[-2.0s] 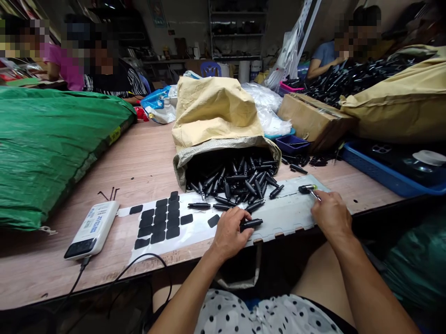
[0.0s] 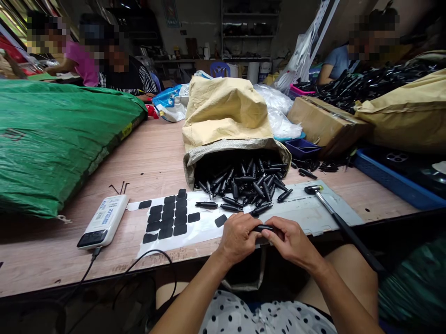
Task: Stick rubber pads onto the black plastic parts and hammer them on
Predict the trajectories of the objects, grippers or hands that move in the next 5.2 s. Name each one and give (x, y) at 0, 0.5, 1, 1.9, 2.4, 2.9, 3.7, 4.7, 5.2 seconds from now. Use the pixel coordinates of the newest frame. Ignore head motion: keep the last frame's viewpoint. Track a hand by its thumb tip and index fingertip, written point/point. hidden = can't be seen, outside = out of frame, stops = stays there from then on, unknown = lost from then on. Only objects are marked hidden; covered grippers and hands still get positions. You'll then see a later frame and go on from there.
small mallet with yellow tip and black handle: (337, 218) (337, 218) (337, 218) (341, 218) (346, 218) (307, 247) (330, 233) (337, 224) (337, 224)
black tapered plastic part: (259, 228) (252, 224) hidden hidden hidden hidden hidden hidden hidden
black tapered plastic part: (206, 205) (206, 205) (206, 205) (216, 219) (258, 225) stops
left hand: (258, 230)/(263, 229) (255, 229)/(259, 226) (245, 277)/(247, 263) (220, 220)/(221, 214) (263, 230)/(260, 221) (261, 229)/(260, 223) (260, 229)/(259, 222) (256, 226)/(259, 222) (255, 229)/(259, 229)
right hand: (265, 231)/(265, 233) (279, 213)/(277, 220) (278, 213)/(278, 221) (320, 199)/(321, 194) (329, 206)/(334, 211) (290, 238)/(282, 218) (320, 225)/(310, 205) (266, 227)/(273, 232) (267, 228)/(272, 237)

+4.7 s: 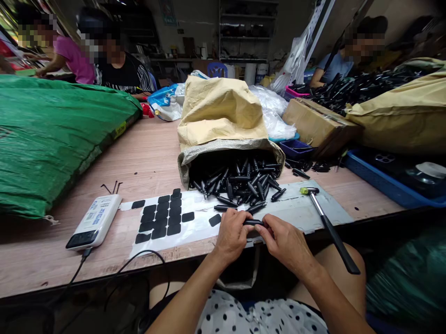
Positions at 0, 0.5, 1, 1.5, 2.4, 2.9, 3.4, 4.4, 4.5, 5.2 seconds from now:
small mallet with yellow tip and black handle: (327, 223) (327, 223) (327, 223) (327, 223) (327, 223) (327, 223) (326, 218) (298, 244) (291, 247) (303, 244)
black tapered plastic part: (224, 208) (224, 208) (224, 208) (224, 208) (224, 208) (224, 208) (226, 209) (251, 223) stops
left hand: (249, 225)/(253, 221) (249, 228)/(253, 228) (252, 223)/(256, 222) (254, 224)/(257, 228) (266, 294)/(271, 287) (244, 277)/(246, 274) (225, 211)/(223, 207) (250, 228)/(250, 221) stops
right hand: (259, 226)/(266, 231) (260, 227)/(265, 236) (258, 230)/(261, 230) (257, 227)/(261, 236) (268, 219)/(269, 227) (265, 220)/(268, 230) (314, 204)/(319, 193) (284, 235)/(276, 217) (277, 238)/(267, 217) (286, 229)/(278, 212)

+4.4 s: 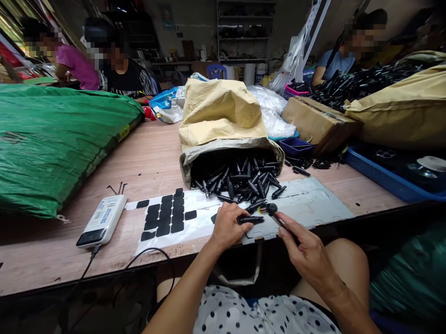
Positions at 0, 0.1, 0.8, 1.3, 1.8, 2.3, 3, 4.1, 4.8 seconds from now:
small mallet with yellow tip and black handle: (296, 238) (290, 241) (301, 238) (332, 214) stops
left hand: (251, 225)/(250, 218) (251, 225)/(250, 218) (251, 225)/(250, 219) (247, 216)/(250, 217) (247, 217)/(249, 219) (244, 217)/(247, 221) (246, 220)/(249, 217) (243, 279)/(245, 280) (227, 206)/(228, 198)
right hand: (283, 230)/(275, 213) (277, 233)/(266, 213) (285, 225)/(277, 208) (323, 204)/(323, 194) (253, 225)/(252, 218) (250, 222)/(249, 224) (254, 223)/(255, 219) (276, 215)/(267, 217) (321, 201)/(325, 200)

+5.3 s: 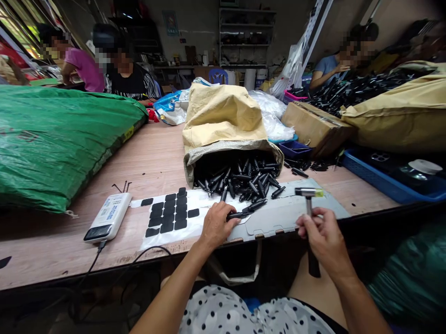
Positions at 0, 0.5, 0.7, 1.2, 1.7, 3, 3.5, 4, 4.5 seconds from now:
small mallet with yellow tip and black handle: (311, 227) (268, 237) (263, 237) (268, 239) (323, 213) (320, 216) stops
black tapered plastic part: (238, 215) (235, 216) (233, 217) (235, 216) (237, 213) (232, 218) (238, 225) (239, 227) (249, 273)
left hand: (236, 218)/(235, 213) (233, 219)/(234, 214) (233, 219)/(233, 215) (234, 219)/(234, 215) (233, 215)/(235, 215) (238, 220)/(237, 217) (240, 228)/(243, 227) (240, 230)/(245, 226) (248, 281)/(250, 275)
right hand: (299, 219)/(301, 212) (257, 227)/(247, 211) (254, 231)/(243, 212) (260, 232)/(248, 214) (315, 209)/(311, 193) (236, 221)/(242, 225) (240, 227)/(249, 234) (243, 228)/(245, 235) (263, 219)/(257, 223)

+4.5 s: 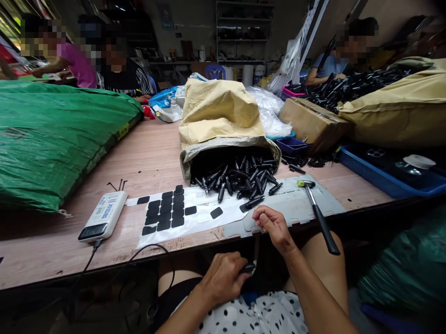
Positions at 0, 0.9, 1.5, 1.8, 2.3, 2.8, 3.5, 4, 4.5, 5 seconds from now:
small mallet with yellow tip and black handle: (317, 211) (317, 207) (270, 232) (266, 232) (269, 233) (320, 209) stops
black tapered plastic part: (222, 192) (227, 207) (237, 213) (235, 212) (235, 211) (237, 212) (227, 211) (232, 214) (234, 219) (252, 267)
left hand: (246, 276)/(247, 270) (228, 210)/(229, 204) (238, 219)/(237, 212) (233, 218)/(235, 211) (233, 217)/(235, 212) (236, 217)/(235, 212) (234, 212)/(230, 210) (237, 217)/(237, 215) (239, 221)/(239, 220) (252, 275)/(249, 274)
right hand: (260, 215)/(254, 219) (313, 202)/(314, 202) (265, 230)/(257, 212) (261, 231)/(253, 212) (264, 230)/(257, 213) (315, 207)/(313, 193) (246, 208)/(241, 201) (238, 215)/(241, 217) (241, 219)/(245, 223) (262, 206)/(259, 196)

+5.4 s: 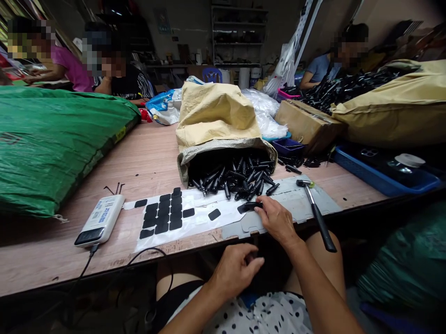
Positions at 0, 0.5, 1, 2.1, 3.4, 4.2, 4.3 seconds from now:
small mallet with yellow tip and black handle: (315, 210) (315, 210) (314, 220) (306, 222) (313, 214) stops
black tapered plastic part: (252, 206) (241, 212) (244, 214) stops
left hand: (257, 257)/(257, 249) (246, 214)/(244, 212) (245, 219)/(245, 214) (245, 218)/(247, 213) (241, 215)/(245, 216) (243, 211)/(245, 217) (243, 211)/(243, 220)
right hand: (258, 207)/(256, 202) (289, 206)/(292, 201) (302, 210)/(308, 201) (297, 215)/(293, 198) (251, 215)/(253, 221) (252, 223)/(250, 215) (253, 222)/(251, 214)

